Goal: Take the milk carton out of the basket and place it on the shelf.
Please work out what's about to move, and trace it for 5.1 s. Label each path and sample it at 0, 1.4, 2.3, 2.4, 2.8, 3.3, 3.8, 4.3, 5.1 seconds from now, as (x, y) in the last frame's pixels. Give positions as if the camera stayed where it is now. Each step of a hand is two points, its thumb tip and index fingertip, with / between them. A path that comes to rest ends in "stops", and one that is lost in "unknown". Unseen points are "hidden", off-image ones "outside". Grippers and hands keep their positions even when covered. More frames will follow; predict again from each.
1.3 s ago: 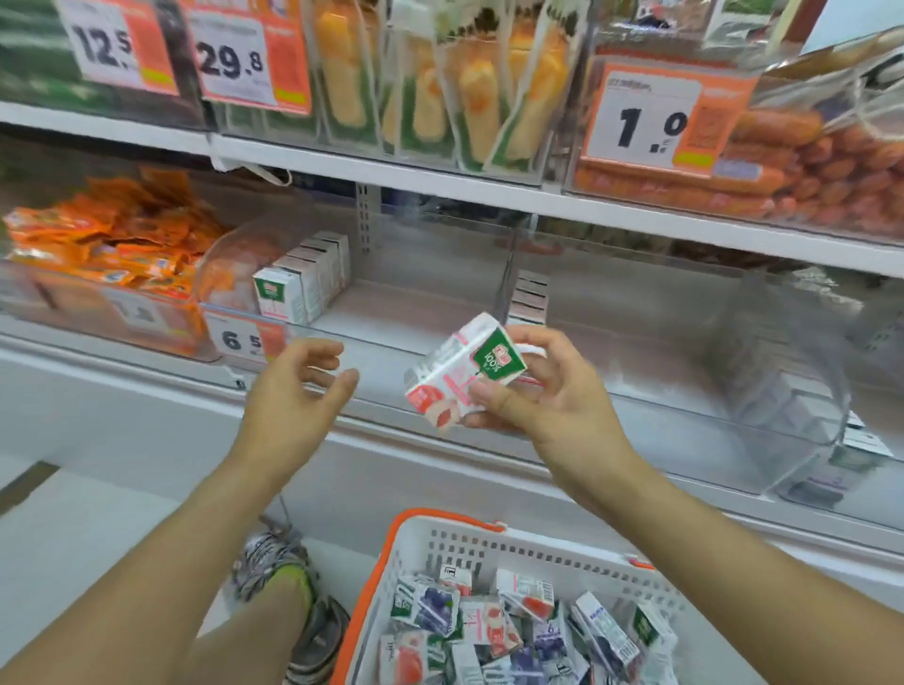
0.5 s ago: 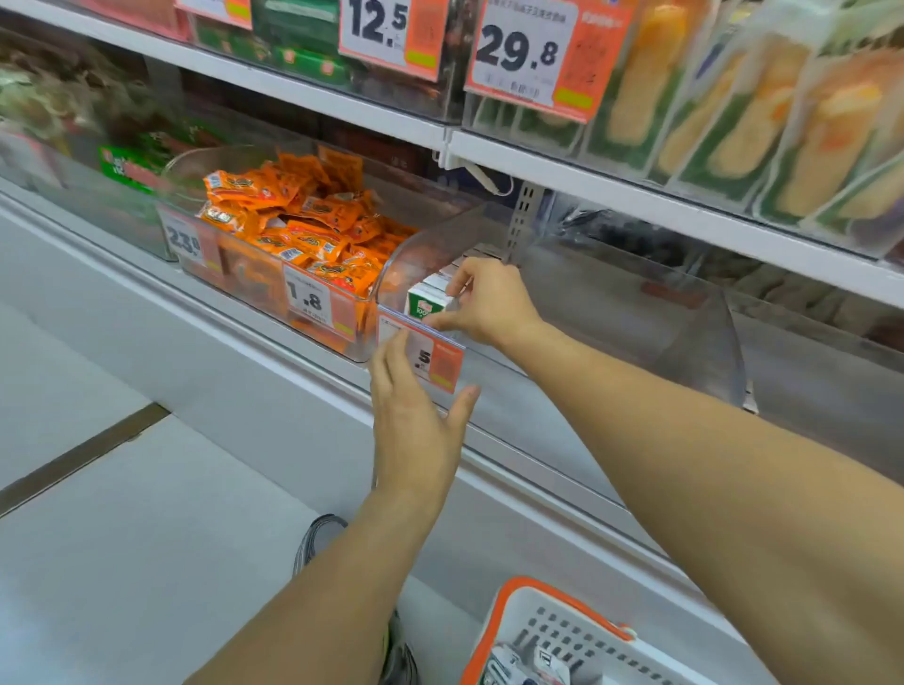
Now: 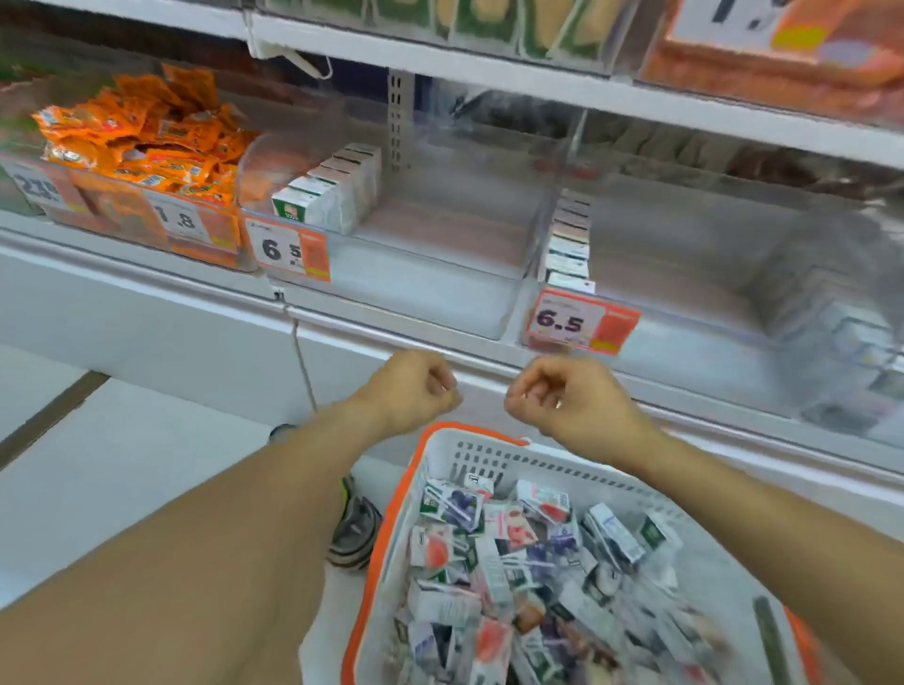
peach juice carton: (508, 524) (565, 503) (603, 420) (589, 418) (486, 290) (289, 179) (289, 216) stops
blueberry juice carton: (452, 504) (490, 460) (538, 402) (521, 399) (377, 343) (315, 350) (337, 352) (531, 356) outside
left hand: (460, 396)/(450, 393) (512, 451)/(478, 446) (594, 424)/(573, 390) (578, 426)/(555, 386) (401, 312)/(401, 325) (326, 359)/(303, 337) (350, 349)/(321, 334) (549, 317)/(566, 332) (801, 346)/(776, 303)
right hand: (511, 406)/(514, 407) (569, 513)/(570, 516) (618, 415)/(593, 417) (617, 404)/(592, 399) (509, 305)/(524, 271) (297, 188)/(316, 164) (329, 173)/(312, 172) (535, 408)/(550, 344) outside

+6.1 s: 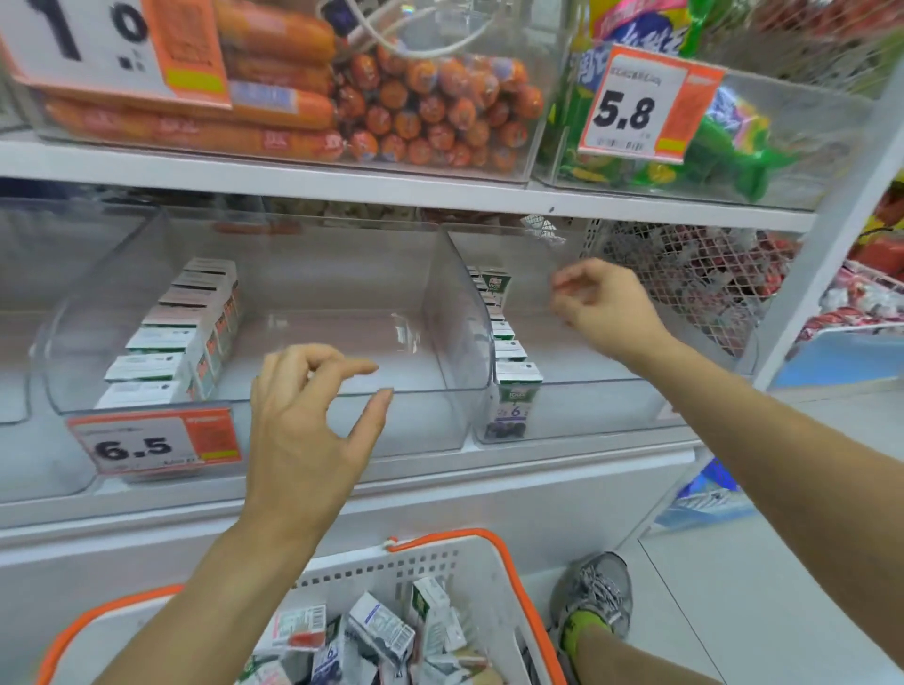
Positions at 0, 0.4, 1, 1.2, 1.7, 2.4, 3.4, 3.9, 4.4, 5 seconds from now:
peach juice carton: hidden hidden hidden outside outside (158, 555) (224, 552) (241, 590) (227, 677) outside
peach juice carton: hidden hidden outside outside (333, 644) (330, 485) (301, 527) (281, 540) (268, 597) outside
left hand: (386, 391)/(372, 371) (357, 654)/(358, 644) outside outside (213, 614)/(275, 651) (182, 528)/(232, 549) (226, 551)/(218, 543) (259, 511)/(291, 538) (256, 647)/(276, 564) outside
right hand: (562, 300)/(553, 287) (424, 651)/(423, 637) outside outside (327, 648)/(336, 653) (328, 486)/(316, 491) (306, 535)/(294, 517) (282, 540)/(285, 541) (265, 663)/(252, 522) outside

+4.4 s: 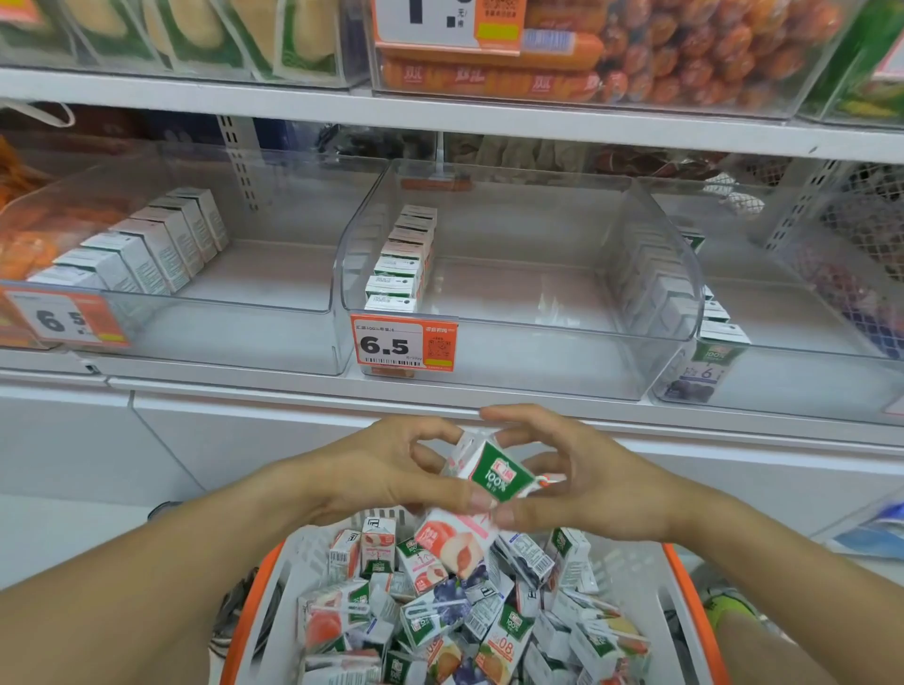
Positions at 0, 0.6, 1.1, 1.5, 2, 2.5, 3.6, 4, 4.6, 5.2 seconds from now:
peach juice carton: (459, 525) (330, 383) (218, 207) (226, 224) stops
peach juice carton: (494, 475) (325, 415) (199, 214) (209, 231) (206, 233) (214, 234) stops
peach juice carton: hidden hidden hidden hidden hidden hidden (352, 648) (359, 610) (344, 416) (495, 360)
blueberry juice carton: (434, 612) (434, 612) hidden hidden hidden hidden (426, 616) (426, 622) (465, 456) (661, 361)
left hand: (486, 509)/(484, 458) (226, 332)/(243, 324) (151, 338)/(114, 302) (154, 332)/(119, 300) (158, 333)/(126, 300) (178, 342)/(174, 318) (338, 671)/(348, 613) (347, 601)/(357, 587) (338, 396)/(366, 401) (494, 348)/(494, 356)
right hand: (494, 522)/(478, 417) (340, 447)/(341, 369) (209, 224)/(223, 181) (223, 231)/(207, 178) (216, 237)/(219, 194) (218, 360)/(183, 339) (451, 631)/(418, 577) (439, 649)/(423, 588) (465, 470)/(445, 443) (655, 362)/(632, 328)

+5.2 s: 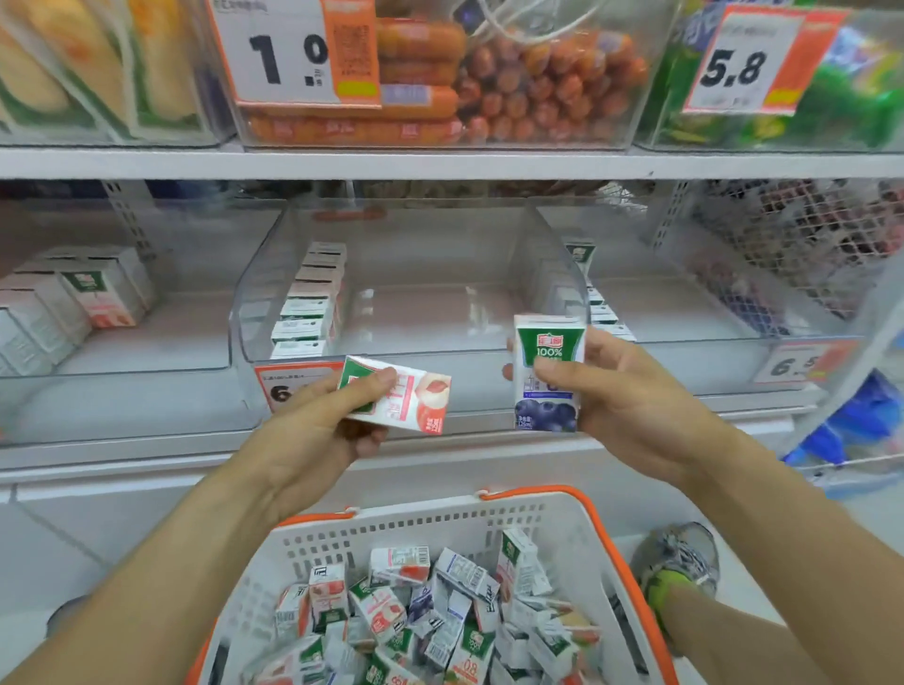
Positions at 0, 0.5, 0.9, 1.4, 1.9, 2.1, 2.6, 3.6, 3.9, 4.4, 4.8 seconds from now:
peach juice carton: (395, 395) (479, 411) (481, 426) (479, 435) (402, 509) (235, 463) (38, 296) (77, 310) stops
blueberry juice carton: (548, 373) (690, 280) (589, 266) (587, 268) (587, 268) hidden hidden hidden hidden hidden hidden
peach juice carton: outside outside outside outside outside outside outside outside outside outside (463, 682)
left hand: (396, 383)/(399, 389) (506, 402)/(495, 406) (496, 430)/(494, 418) (493, 434)/(488, 417) (408, 536)/(419, 471) (247, 489)/(238, 424) (57, 414)/outside (327, 569)/(318, 574) outside outside outside
right hand: (540, 375)/(522, 344) (683, 275)/(704, 254) (581, 277)/(592, 257) (639, 259)/(632, 253) (421, 515)/(385, 442) (254, 457)/(252, 410) (48, 294)/(66, 264) (368, 607)/(375, 605) outside outside (447, 666)/(463, 630)

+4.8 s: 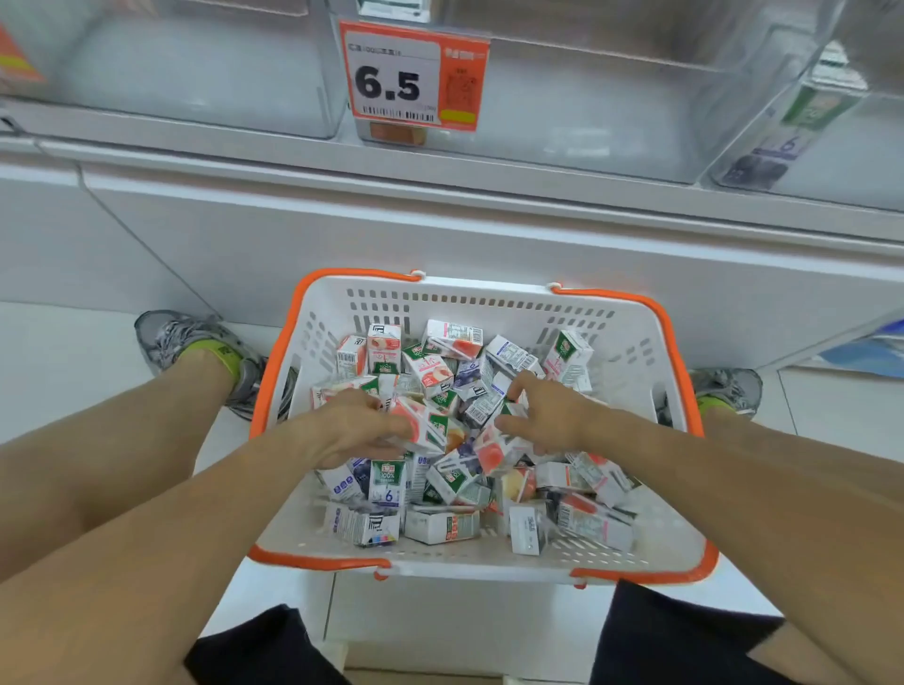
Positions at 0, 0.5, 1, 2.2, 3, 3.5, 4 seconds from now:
peach juice carton: (418, 424) (410, 450) (438, 393) (491, 223) outside outside outside
peach juice carton: (501, 438) (512, 447) (524, 395) (518, 198) outside outside outside
left hand: (418, 437)/(393, 415) (417, 475)/(394, 424) (451, 378)/(432, 395) (515, 183)/(528, 223) outside (47, 93)/outside (60, 117)/outside
right hand: (494, 420)/(510, 400) (518, 487)/(508, 426) (528, 376)/(538, 369) (548, 158)/(515, 184) outside outside outside

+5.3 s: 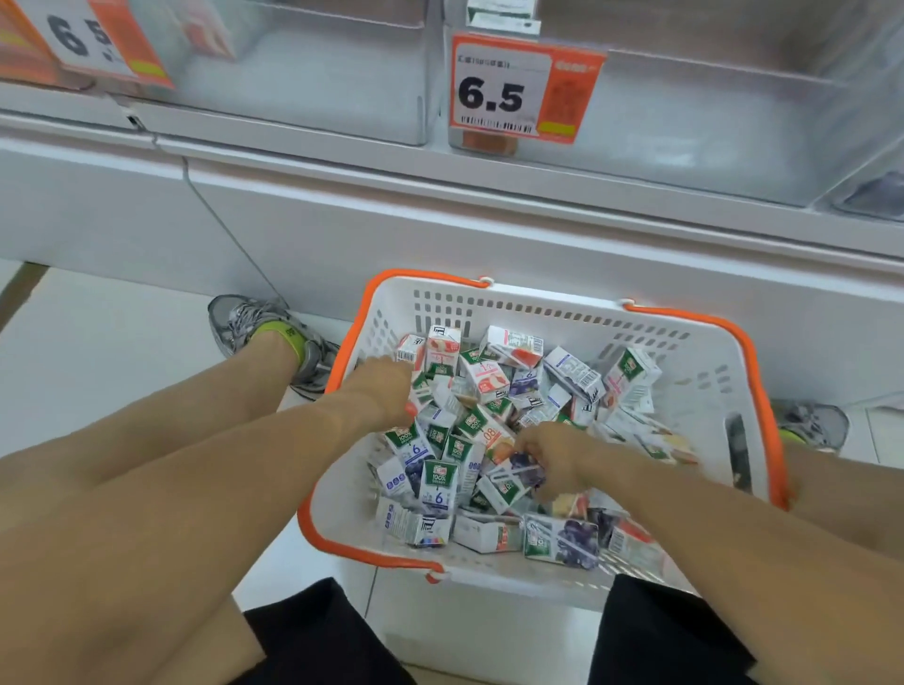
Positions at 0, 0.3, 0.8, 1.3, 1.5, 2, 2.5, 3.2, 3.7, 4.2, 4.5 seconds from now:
peach juice carton: (410, 397) (423, 396) (491, 285) (591, 237) (642, 246) (758, 165) (754, 148) (754, 166) (728, 100) outside outside
blueberry juice carton: (510, 482) (506, 484) (554, 355) (756, 208) (835, 232) outside outside outside outside hidden hidden
left hand: (414, 411)/(401, 382) (414, 408)/(417, 361) (501, 310)/(503, 302) (679, 265)/(630, 233) (726, 276)/(676, 240) (772, 139)/(755, 153) (766, 125)/(767, 132) (776, 141)/(749, 155) (771, 115)/(744, 55) (407, 43)/outside outside
right hand: (536, 500)/(514, 457) (534, 499)/(492, 450) (542, 356)/(556, 343) (743, 211)/(661, 204) (745, 222)/(702, 233) outside outside outside (859, 12)/(829, 45) outside outside

